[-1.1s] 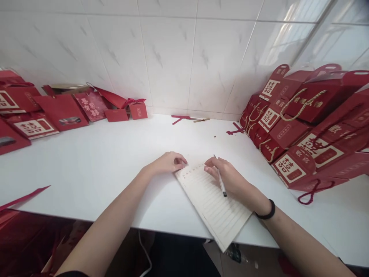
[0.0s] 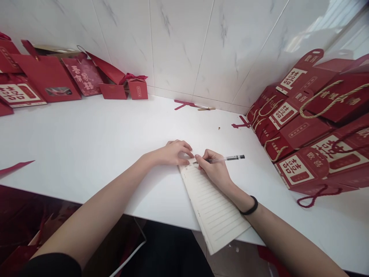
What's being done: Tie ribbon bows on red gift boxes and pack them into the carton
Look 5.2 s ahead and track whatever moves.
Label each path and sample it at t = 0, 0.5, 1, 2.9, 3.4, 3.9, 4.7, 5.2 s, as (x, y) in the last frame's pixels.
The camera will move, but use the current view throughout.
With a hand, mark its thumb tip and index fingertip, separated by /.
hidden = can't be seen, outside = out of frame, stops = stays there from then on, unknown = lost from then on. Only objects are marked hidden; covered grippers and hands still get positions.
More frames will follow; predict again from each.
black and clear pen: (222, 159) (217, 159) (218, 158) hidden (232, 235) outside (245, 165) (199, 154)
bundle of red ribbons: hidden hidden hidden hidden (269, 166) (269, 166) (242, 157) (182, 143)
left hand: (189, 163)/(193, 160) (190, 163)/(193, 161) (190, 163)/(193, 161) (185, 154)/(187, 154) (187, 155)/(188, 153) (188, 150)/(187, 151) (187, 150)/(189, 148) (190, 141)/(190, 141)

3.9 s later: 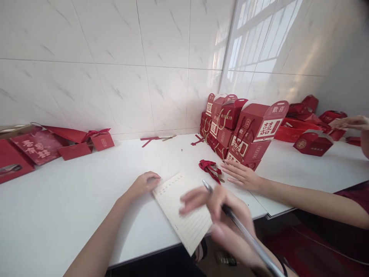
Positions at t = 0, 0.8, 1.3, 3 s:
black and clear pen: (239, 225) (206, 173) (165, 179) hidden
bundle of red ribbons: (211, 169) (200, 168) (148, 177) outside
left hand: (160, 180)/(161, 180) (159, 179)/(162, 177) (157, 172)/(158, 172) outside
right hand: (202, 186)/(204, 191) (202, 168)/(207, 168) (149, 177)/(162, 174) unknown

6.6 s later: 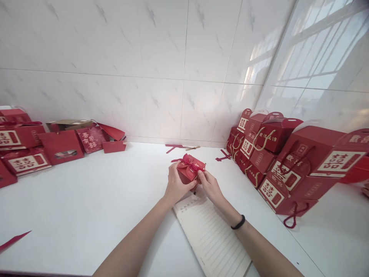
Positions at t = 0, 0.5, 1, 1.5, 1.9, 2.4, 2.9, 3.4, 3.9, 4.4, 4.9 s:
small red gift box with ribbon: (190, 170) (191, 178) (193, 175) (191, 175) (192, 177) (195, 187) (204, 260) (199, 245) outside outside outside
black and clear pen: (195, 189) (218, 188) stops
left hand: (195, 181)/(181, 162) (181, 164)/(179, 171) (160, 160)/(158, 165) (147, 157)/(148, 160) (179, 123)/(183, 122) (165, 115)/(171, 112) (135, 178)/(143, 180) (186, 244)/(180, 235) (154, 271)/outside (147, 268)/outside (157, 262)/(141, 276)
right hand: (199, 170)/(198, 179) (207, 164)/(206, 173) (225, 165)/(227, 170) (239, 160)/(239, 162) (215, 119)/(211, 120) (241, 99)/(227, 104) (313, 143)/(300, 173) (217, 246)/(227, 255) (203, 270)/(208, 268) (205, 267)/(215, 272) (214, 264)/(226, 270)

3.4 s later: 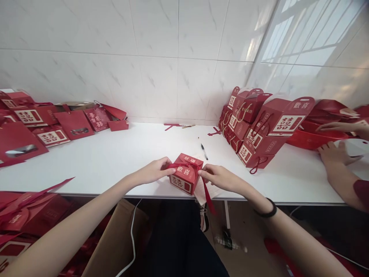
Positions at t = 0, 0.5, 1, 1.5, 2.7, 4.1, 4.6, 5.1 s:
small red gift box with ribbon: (186, 174) (172, 186) (172, 188) (175, 187) (180, 189) stops
left hand: (177, 173)/(174, 170) (159, 181)/(153, 191) (155, 181)/(148, 190) (160, 178)/(152, 187) (164, 177)/(170, 178) (174, 169)/(176, 169) (171, 171)/(174, 172) (178, 169)/(180, 176)
right hand: (196, 172)/(202, 178) (185, 177)/(190, 181) (188, 179)/(195, 186) (193, 178)/(201, 184) (180, 168)/(180, 165) (179, 170)/(182, 169) (181, 169)/(182, 170) (181, 167)/(181, 168)

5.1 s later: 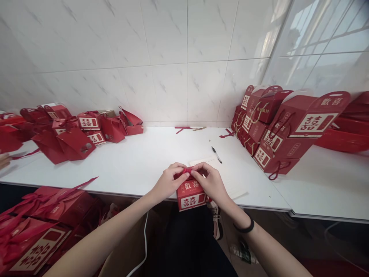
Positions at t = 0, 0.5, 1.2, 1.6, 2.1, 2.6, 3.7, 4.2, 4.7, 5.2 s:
left hand: (189, 172)/(190, 179) (187, 170)/(193, 176) (187, 167)/(191, 175) (180, 165)/(186, 175) (181, 177)/(179, 181) (180, 181)/(178, 185) (176, 180)/(174, 176) (178, 173)/(181, 169) (191, 172)/(188, 173) (192, 175)/(186, 175)
right hand: (192, 170)/(192, 171) (193, 169)/(191, 172) (194, 175)/(192, 176) (201, 170)/(197, 174) (200, 171)/(209, 186) (192, 171)/(200, 181) (195, 174)/(199, 181) (196, 165)/(194, 164) (191, 161)/(192, 160) (184, 152)/(187, 160)

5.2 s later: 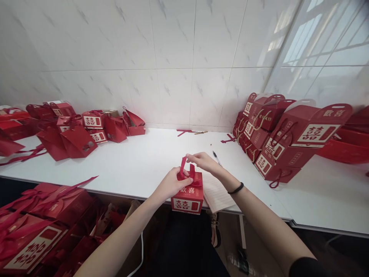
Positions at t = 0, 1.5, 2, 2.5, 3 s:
left hand: (194, 178)/(187, 178) (193, 179)/(193, 167) (194, 177)/(193, 170) (177, 173)/(173, 183) (181, 174)/(177, 185)
right hand: (186, 155)/(189, 164) (188, 166)/(193, 173) (200, 171)/(209, 187) (197, 178)/(203, 187) (198, 177)/(203, 186)

